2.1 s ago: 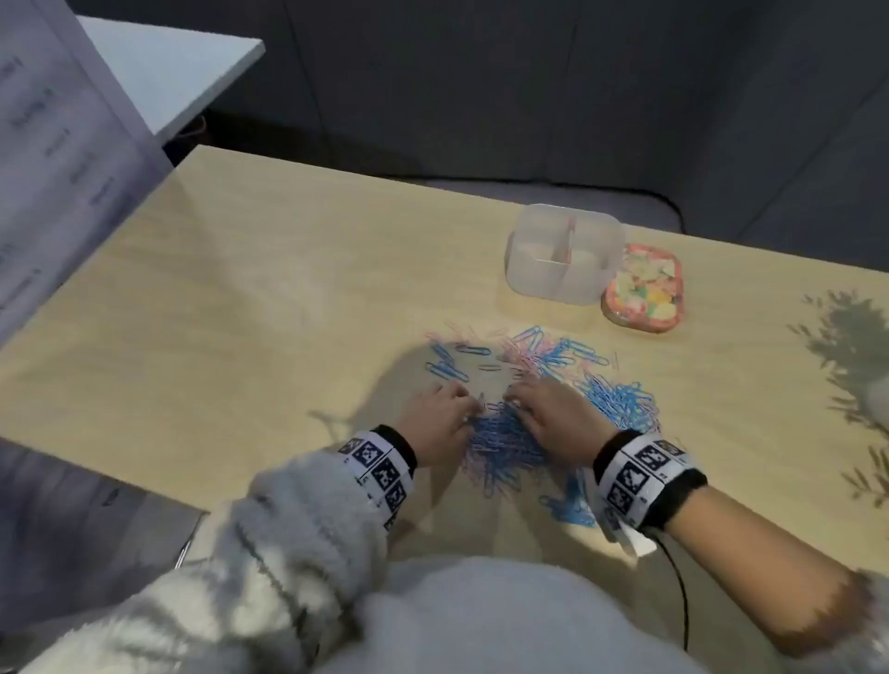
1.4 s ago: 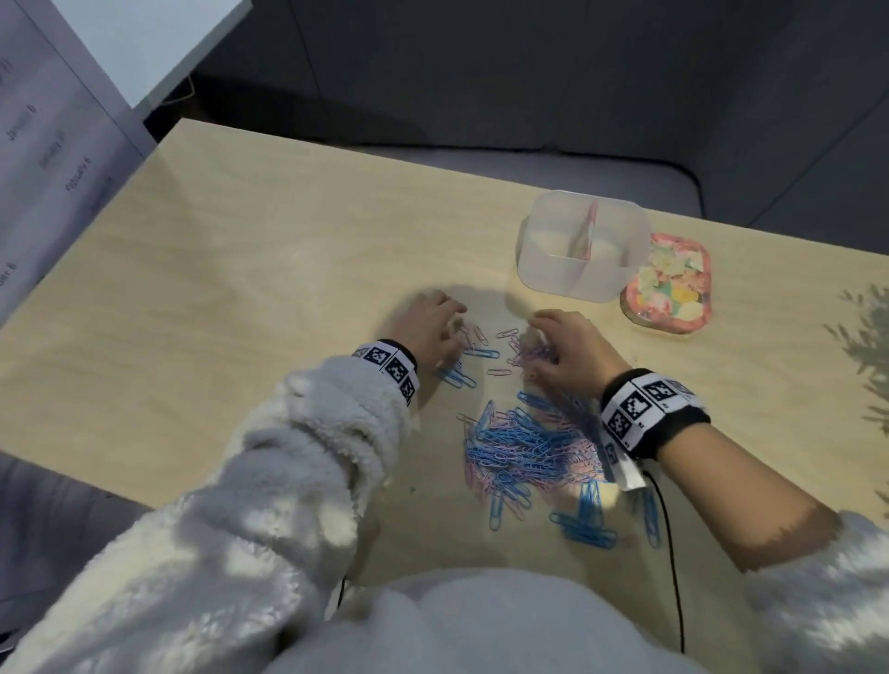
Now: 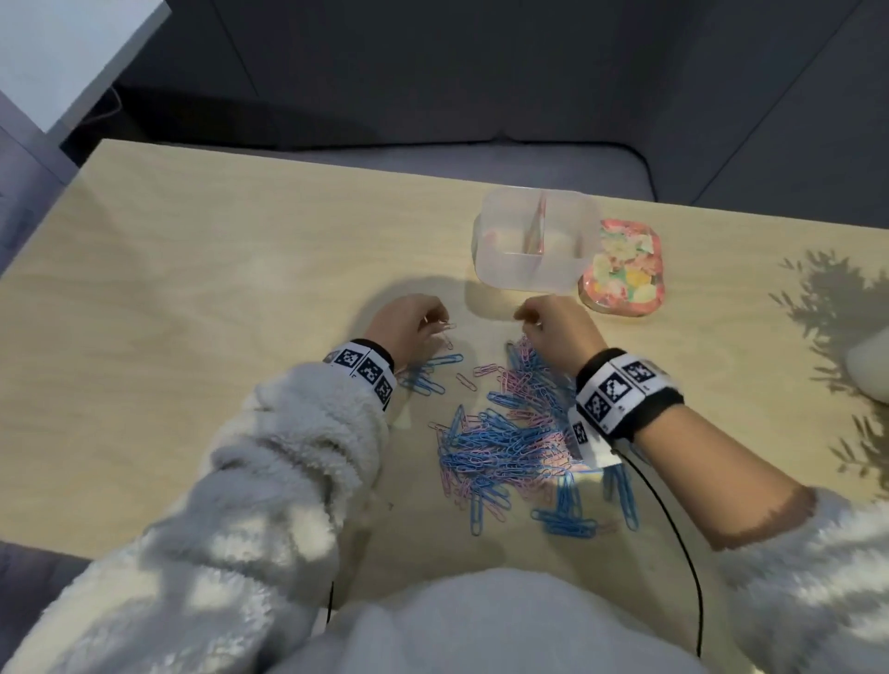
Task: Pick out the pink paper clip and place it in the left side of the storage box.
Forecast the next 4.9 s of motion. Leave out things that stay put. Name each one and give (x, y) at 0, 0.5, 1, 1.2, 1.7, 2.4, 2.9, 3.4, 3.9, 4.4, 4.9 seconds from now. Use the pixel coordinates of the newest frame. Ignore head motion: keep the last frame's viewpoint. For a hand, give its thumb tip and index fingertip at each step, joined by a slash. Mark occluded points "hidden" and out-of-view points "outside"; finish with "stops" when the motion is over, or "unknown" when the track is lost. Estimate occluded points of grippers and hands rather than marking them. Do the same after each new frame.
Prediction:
pink paper clip: (444, 329) (451, 345) (477, 323) (512, 233) hidden hidden hidden hidden hidden hidden hidden
pink paper clip: hidden (537, 361) (555, 335) (564, 336) (565, 330) (520, 214) (522, 218) (511, 233) hidden hidden hidden
blue paper clip: hidden hidden hidden hidden hidden hidden hidden hidden (419, 286) (417, 313) (417, 313)
left hand: (441, 325)/(442, 321) (447, 338)/(445, 335) (472, 320)/(470, 318) (504, 238)/(509, 236) (471, 242)/(483, 236) (511, 205)/(500, 197) (513, 207)/(515, 209) (503, 219)/(497, 220) (405, 285)/(401, 288) (499, 366)/(490, 358) (485, 358)/(484, 355)
right hand: (530, 319)/(515, 314) (537, 364)/(537, 364) (558, 341)/(548, 327) (561, 347)/(555, 335) (562, 337)/(556, 327) (519, 227)/(515, 216) (535, 222)/(520, 204) (513, 227)/(516, 209) (540, 302)/(526, 303) (553, 319)/(548, 324) (552, 347)/(546, 348)

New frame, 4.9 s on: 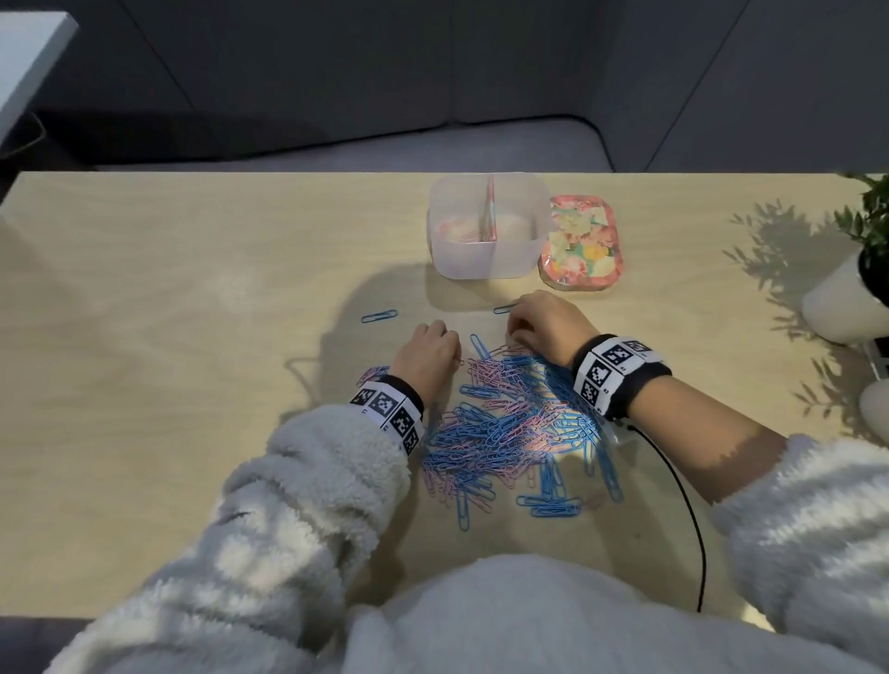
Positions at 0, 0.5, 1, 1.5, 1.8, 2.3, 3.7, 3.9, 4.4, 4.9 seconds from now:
pink paper clip: hidden hidden hidden (475, 371) (479, 284) (457, 223) hidden hidden hidden hidden
left hand: (454, 352)/(453, 349) (441, 341)/(445, 340) (476, 362)/(475, 353) (470, 371)/(462, 367) (458, 375)/(452, 375) (441, 259)/(438, 260) (480, 376)/(478, 372) (461, 365)/(465, 364) (346, 346)/(352, 353) (375, 372)/(367, 372)
right hand: (519, 332)/(513, 333) (517, 321)/(507, 330) (530, 323)/(512, 332) (479, 365)/(483, 362) (475, 287)/(484, 295) (467, 220)/(457, 209) (518, 370)/(515, 368) (514, 365)/(512, 363) (484, 345)/(509, 360) (469, 343)/(476, 354)

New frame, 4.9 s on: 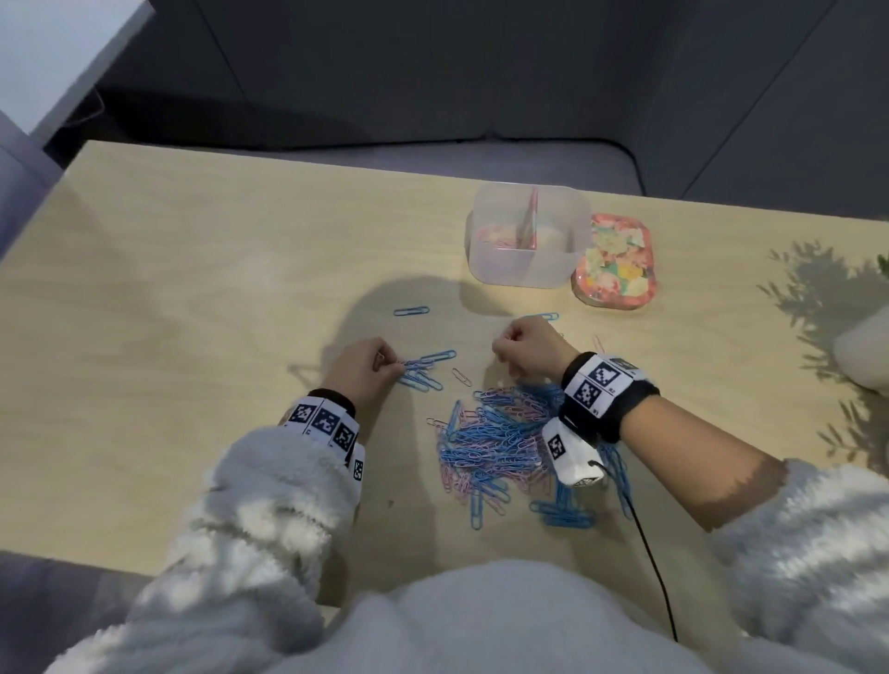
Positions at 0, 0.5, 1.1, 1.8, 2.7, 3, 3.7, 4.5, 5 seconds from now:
pink paper clip: (393, 367) (372, 341) (429, 365) (502, 227) hidden hidden hidden hidden hidden
left hand: (403, 364)/(395, 363) (369, 348)/(382, 343) (426, 363)/(420, 357) (499, 229)/(496, 229) (450, 400)/(451, 396) (458, 478)/(460, 455) (420, 426)/(421, 417) (421, 431)/(432, 422) (424, 412)/(425, 405)
right hand: (498, 346)/(504, 357) (424, 361)/(427, 354) (459, 360)/(468, 359) (544, 295)/(553, 298) (516, 269)/(497, 268) (517, 464)/(511, 454) (473, 406)/(449, 395) (524, 374)/(504, 374) (496, 386)/(503, 378)

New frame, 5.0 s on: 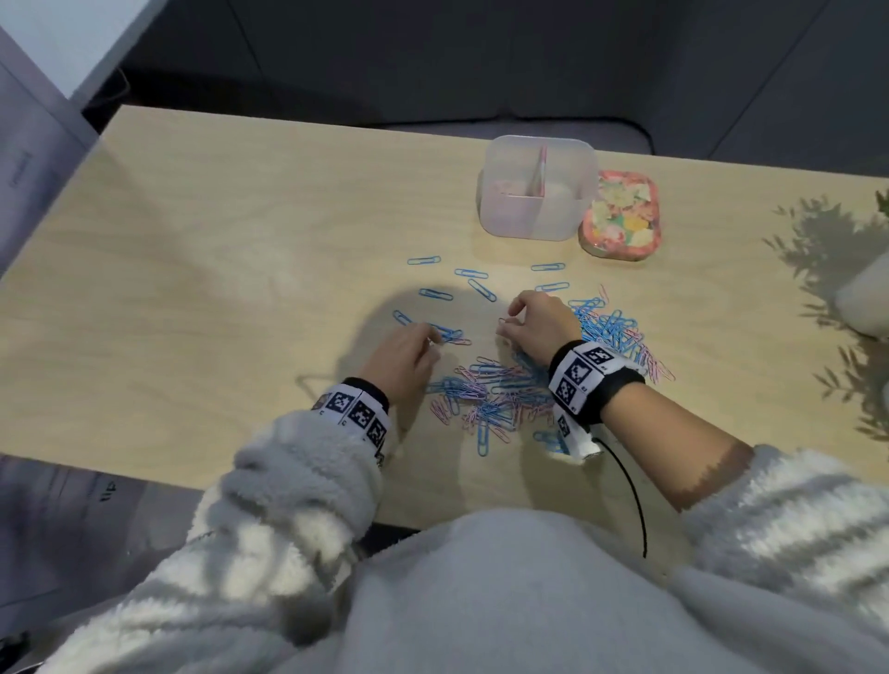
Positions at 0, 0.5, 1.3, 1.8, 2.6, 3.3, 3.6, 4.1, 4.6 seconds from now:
pink paper clip: (504, 324) (505, 341) (521, 353) (490, 361) (537, 239) hidden hidden hidden hidden
pink paper clip: (460, 342) (464, 321) (428, 324) (430, 339) (469, 358) (481, 288) hidden hidden hidden
left hand: (435, 349)/(437, 344) (469, 322)/(467, 324) (442, 327)/(438, 327) (442, 324)/(453, 327) (474, 357)/(465, 351) (481, 293)/(477, 294) (505, 165)/(501, 167) (502, 181)/(509, 184) (493, 373)/(488, 368)
right hand: (503, 328)/(511, 322) (510, 335)/(514, 334) (520, 363)/(524, 365) (482, 357)/(502, 359) (540, 239)/(540, 248) (544, 196)/(528, 190) (536, 357)/(526, 357) (525, 358)/(520, 357) (531, 378)/(526, 378)

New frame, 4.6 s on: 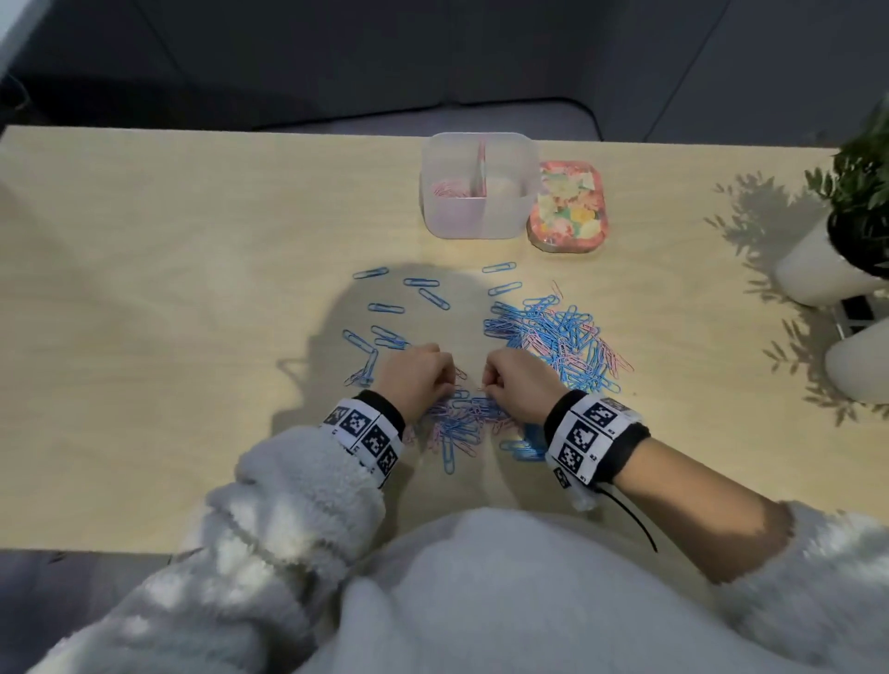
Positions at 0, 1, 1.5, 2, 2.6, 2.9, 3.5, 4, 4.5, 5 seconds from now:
pink paper clip: hidden (330, 381) (350, 379) (337, 379) (421, 391) (437, 403) (387, 363) (378, 383) (390, 409) (409, 429)
pink paper clip: hidden hidden hidden hidden hidden hidden hidden hidden (427, 430) (442, 403)
left hand: (452, 385)/(448, 380) (316, 370)/(330, 374) (355, 380)/(351, 382) (346, 382)/(342, 375) (421, 376)/(423, 393) (445, 398)/(432, 393) (392, 364)/(389, 378) (384, 383)/(390, 397) (395, 417)/(398, 412) (402, 430)/(399, 425)
right hand: (491, 386)/(487, 386) (462, 349)/(456, 360) (443, 374)/(451, 378) (474, 352)/(480, 360) (466, 391)/(471, 388) (485, 362)/(487, 368) (448, 390)/(448, 384) (417, 412)/(429, 391) (430, 433)/(419, 423) (444, 399)/(449, 399)

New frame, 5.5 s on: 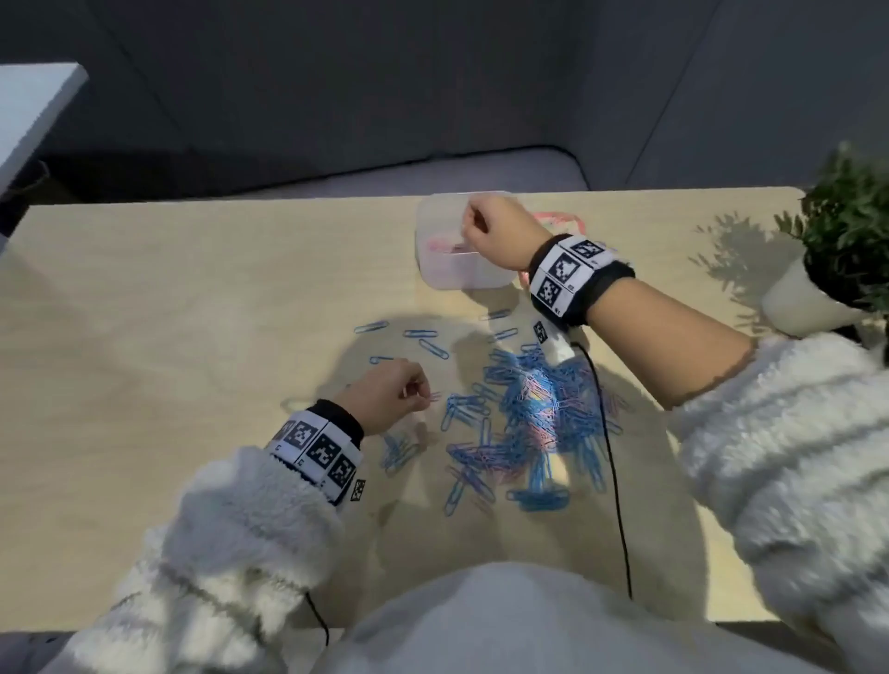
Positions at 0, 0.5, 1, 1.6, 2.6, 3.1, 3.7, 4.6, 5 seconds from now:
pink paper clip: (429, 397) (443, 245) hidden hidden hidden hidden hidden hidden hidden
left hand: (428, 396)/(423, 396) (436, 245)/(436, 247) (424, 242)/(442, 232) (403, 423)/(412, 426) (470, 462)/(463, 459) (468, 450)/(458, 439) (473, 451)/(473, 450) (456, 449)/(455, 456) (465, 444)/(456, 439)
right hand: (470, 223)/(471, 235) (483, 226)/(455, 222) (523, 301)/(505, 302) (482, 457)/(478, 453) (501, 407)/(501, 403) (494, 439)/(489, 432) (507, 425)/(509, 427) (530, 429)/(528, 450) (520, 467)/(502, 449)

